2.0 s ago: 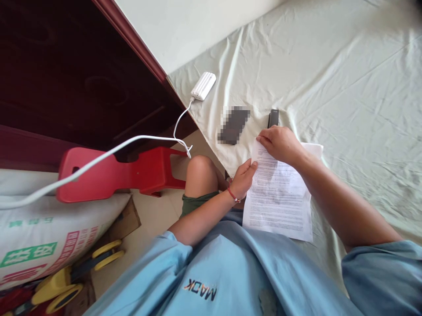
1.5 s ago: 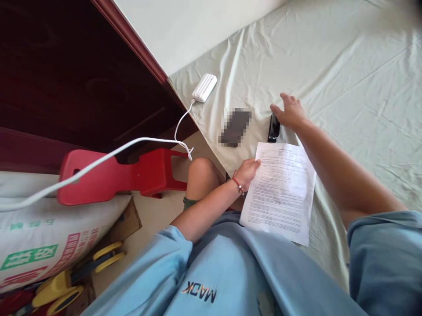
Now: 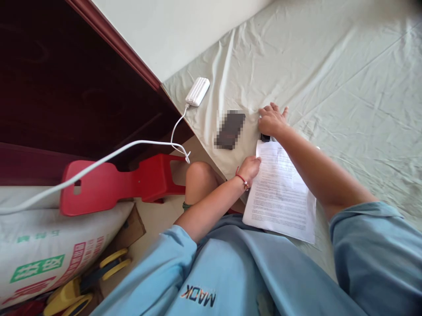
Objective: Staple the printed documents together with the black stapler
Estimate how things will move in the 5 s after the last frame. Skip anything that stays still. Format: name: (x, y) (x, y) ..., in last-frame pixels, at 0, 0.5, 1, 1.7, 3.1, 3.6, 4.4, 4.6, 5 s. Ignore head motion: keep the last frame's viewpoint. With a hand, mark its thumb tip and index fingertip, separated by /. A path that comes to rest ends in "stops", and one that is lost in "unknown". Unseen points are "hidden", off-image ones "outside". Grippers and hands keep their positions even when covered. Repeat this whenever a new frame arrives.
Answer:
stack of printed documents: (282, 190) (270, 183) (270, 182) (273, 187) (280, 178) (281, 180) (281, 181) (281, 181) (281, 176)
black stapler: (266, 132) (270, 123) stops
left hand: (261, 159)/(266, 163) (242, 164)/(246, 164) (238, 163)/(244, 166) (221, 182)/(226, 186) (245, 222)/(247, 223) (230, 207)/(235, 196) (234, 204)/(238, 202) (229, 181)/(237, 182) (265, 164)/(263, 161)
right hand: (259, 120)/(256, 114) (305, 123)/(296, 127) (291, 168)/(287, 171) (292, 173)/(296, 184) (301, 173)/(309, 185) (301, 174)/(309, 186) unknown

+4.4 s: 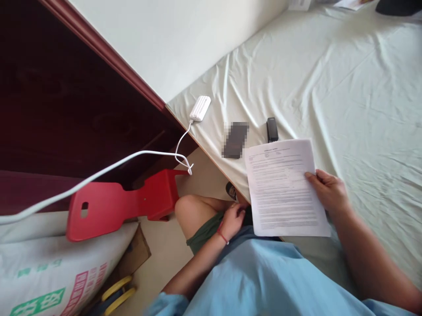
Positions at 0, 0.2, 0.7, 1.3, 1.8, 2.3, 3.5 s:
stack of printed documents: (290, 183) (290, 183) (290, 178) (298, 184) (296, 191) stops
left hand: (244, 212)/(248, 210) (240, 188)/(246, 188) (273, 167)/(270, 165) (268, 162)/(271, 158) unknown

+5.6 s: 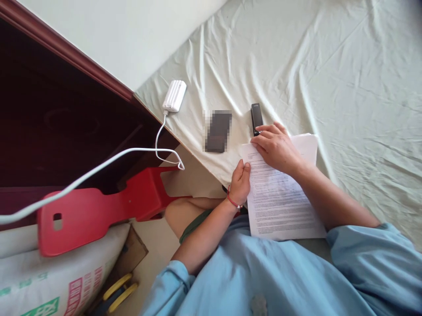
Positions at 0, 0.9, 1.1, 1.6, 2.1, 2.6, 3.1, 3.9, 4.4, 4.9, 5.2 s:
stack of printed documents: (282, 188) (280, 190) (280, 191) (281, 191) (280, 192) (281, 190) (258, 189) (265, 168) (266, 165) (264, 169) (265, 172)
black stapler: (256, 118) (256, 118) (252, 126) (250, 132) (249, 135) (249, 133) (251, 122) stops
left hand: (251, 161)/(253, 160) (257, 165)/(255, 169) (256, 165)/(254, 169) (257, 165)/(254, 169) (258, 164)/(253, 168) (256, 165)/(254, 168) (226, 178)/(230, 172) (253, 185)/(252, 179) (250, 181)/(250, 177) (246, 184)/(248, 181) (245, 184)/(248, 181)
right hand: (255, 142)/(250, 148) (252, 101)/(255, 89) (240, 114)/(238, 110) (239, 119)/(236, 116) (238, 125)/(234, 123) (239, 125)/(235, 124) (293, 128)/(283, 133) (290, 161)/(286, 161) (288, 161)/(286, 160) (291, 161)/(292, 161) (289, 160)/(292, 161)

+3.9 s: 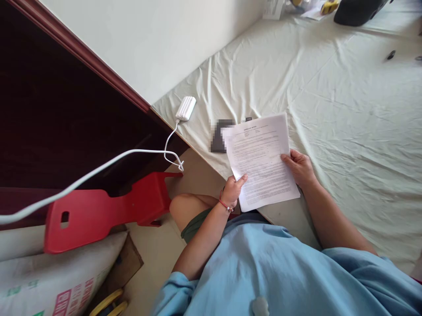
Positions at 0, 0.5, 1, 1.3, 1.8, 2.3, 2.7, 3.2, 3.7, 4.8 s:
stack of printed documents: (262, 162) (262, 160) (260, 163) (262, 166) (264, 170) (266, 169) (266, 169) (266, 171) (266, 174) (266, 169)
right hand: (281, 155)/(279, 157) (280, 155)/(280, 156) (283, 155)/(284, 156) (282, 156)/(285, 158) (283, 156)/(288, 158) (285, 155)/(288, 157) (287, 154)/(290, 155) (291, 167)/(294, 169) (296, 160)/(293, 165) (291, 156)/(293, 156)

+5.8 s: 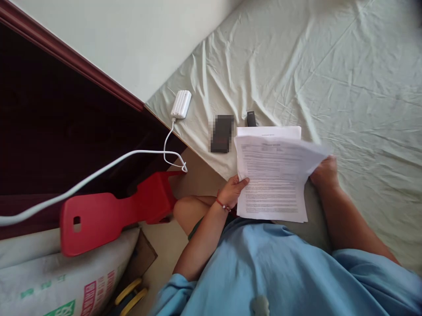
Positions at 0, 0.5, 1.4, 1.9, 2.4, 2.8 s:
stack of printed documents: (272, 174) (272, 173) (271, 175) (268, 178) (273, 173) (271, 165)
left hand: (253, 178)/(255, 176) (253, 179)/(255, 176) (253, 178)/(255, 176) (241, 173)/(248, 174) (254, 178)/(255, 176) (252, 179)/(254, 176)

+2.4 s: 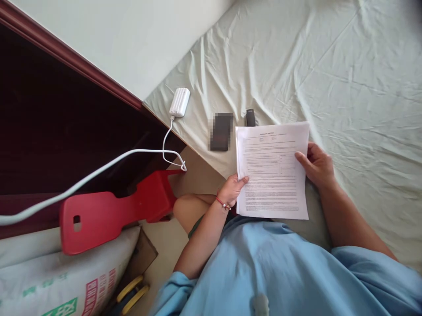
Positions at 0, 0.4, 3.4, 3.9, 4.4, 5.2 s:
stack of printed documents: (272, 171) (270, 164) hidden hidden (297, 155) (274, 175)

